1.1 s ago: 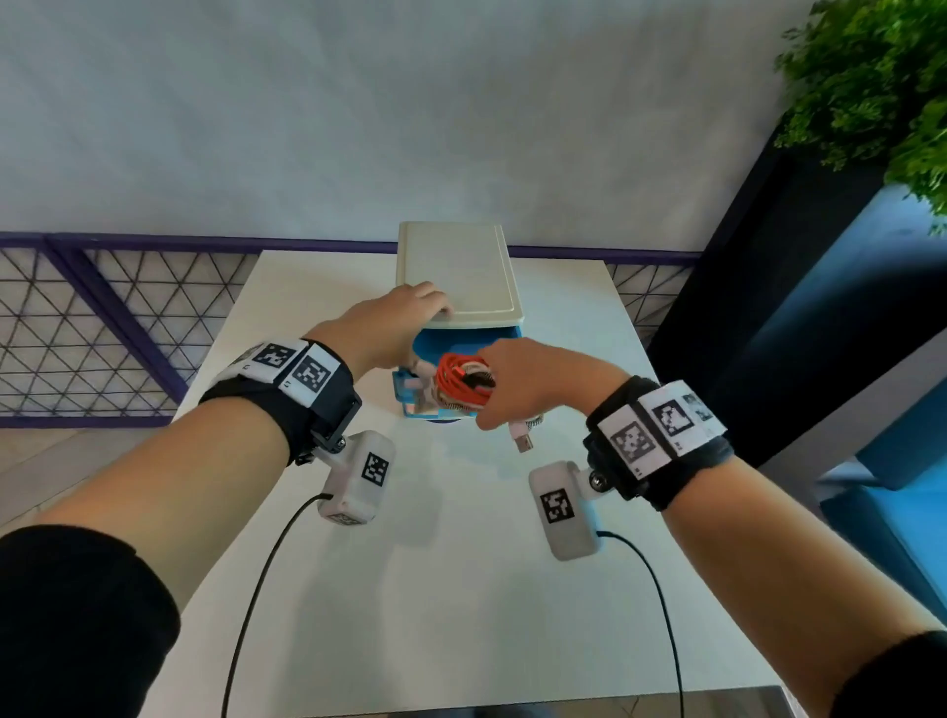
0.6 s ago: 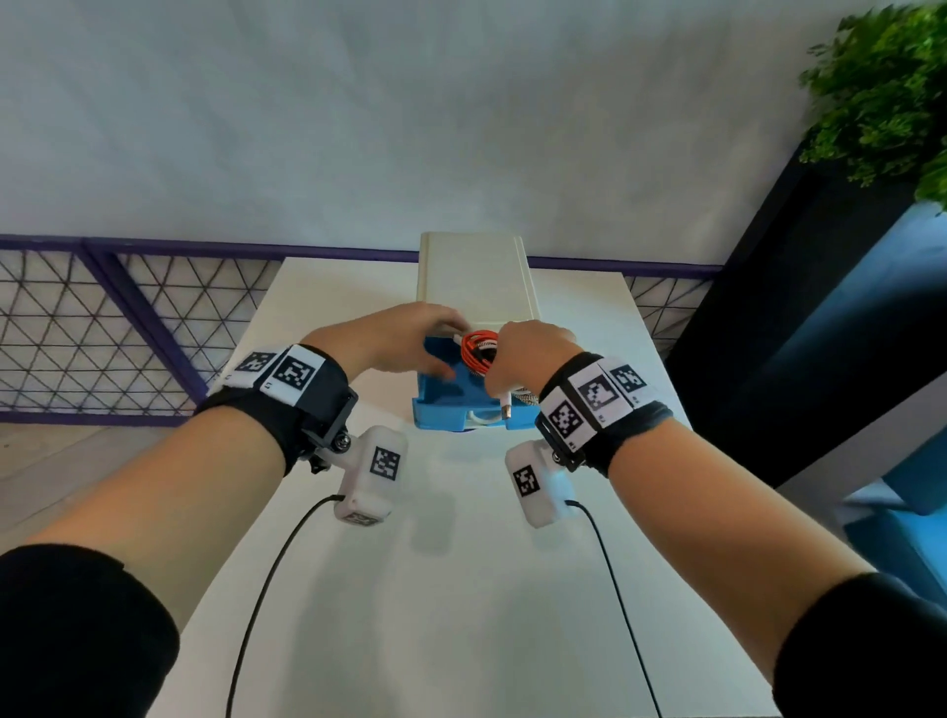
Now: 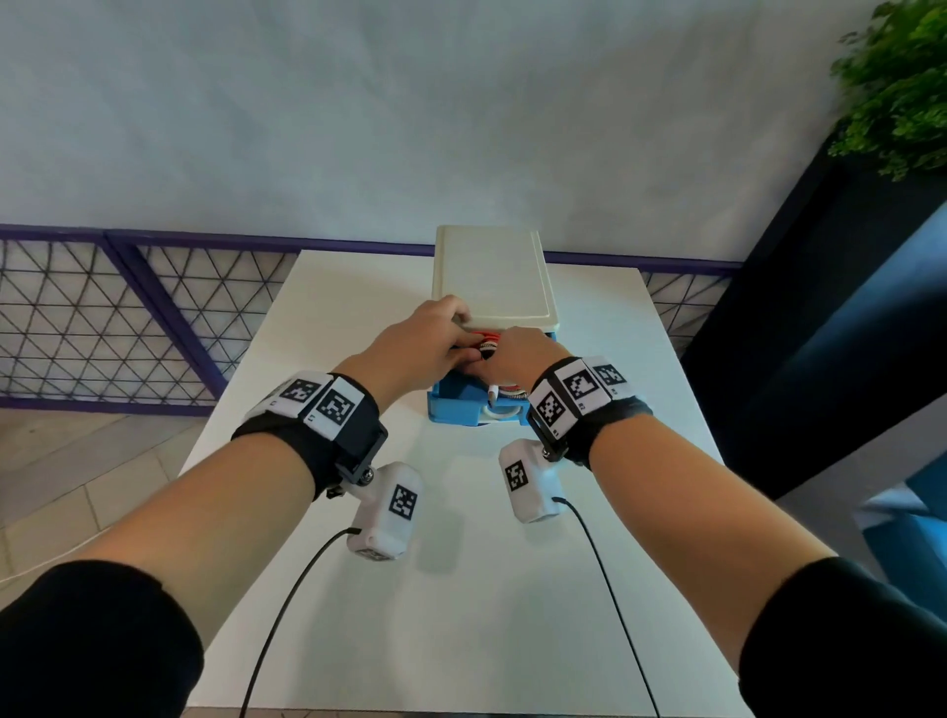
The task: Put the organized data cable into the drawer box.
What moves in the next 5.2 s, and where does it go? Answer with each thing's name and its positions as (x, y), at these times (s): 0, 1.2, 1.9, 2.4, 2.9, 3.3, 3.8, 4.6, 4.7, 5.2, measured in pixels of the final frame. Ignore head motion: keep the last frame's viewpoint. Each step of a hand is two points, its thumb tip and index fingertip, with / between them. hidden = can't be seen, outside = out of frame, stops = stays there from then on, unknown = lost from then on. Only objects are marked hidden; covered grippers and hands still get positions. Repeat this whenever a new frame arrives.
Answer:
coiled orange, white and black cable bundle: (487, 349) (486, 358) (494, 360) (483, 357) (480, 352) (485, 357) (467, 356) (491, 354) (490, 351) hidden
blue plastic drawer with white handle: (478, 391) (478, 391) (478, 391) (478, 391) (478, 391) (478, 391) (478, 391) (498, 382) (495, 373) (497, 343)
left hand: (476, 348)/(467, 325) (464, 355)/(478, 354) (479, 374)/(475, 336) (469, 362)/(466, 354) (467, 356)/(457, 353) (469, 364)/(483, 325) (459, 364)/(465, 286) (477, 405)/(477, 320) (478, 396)/(476, 325) (468, 338)/(473, 320)
right hand: (465, 360)/(494, 360) (506, 390)/(471, 360) (516, 390)/(501, 356) (491, 363)/(489, 361) (495, 372)/(489, 371) (503, 349)/(490, 337) (468, 354)/(458, 346) (521, 330)/(506, 316) (516, 335)/(506, 321) (526, 329)/(507, 322)

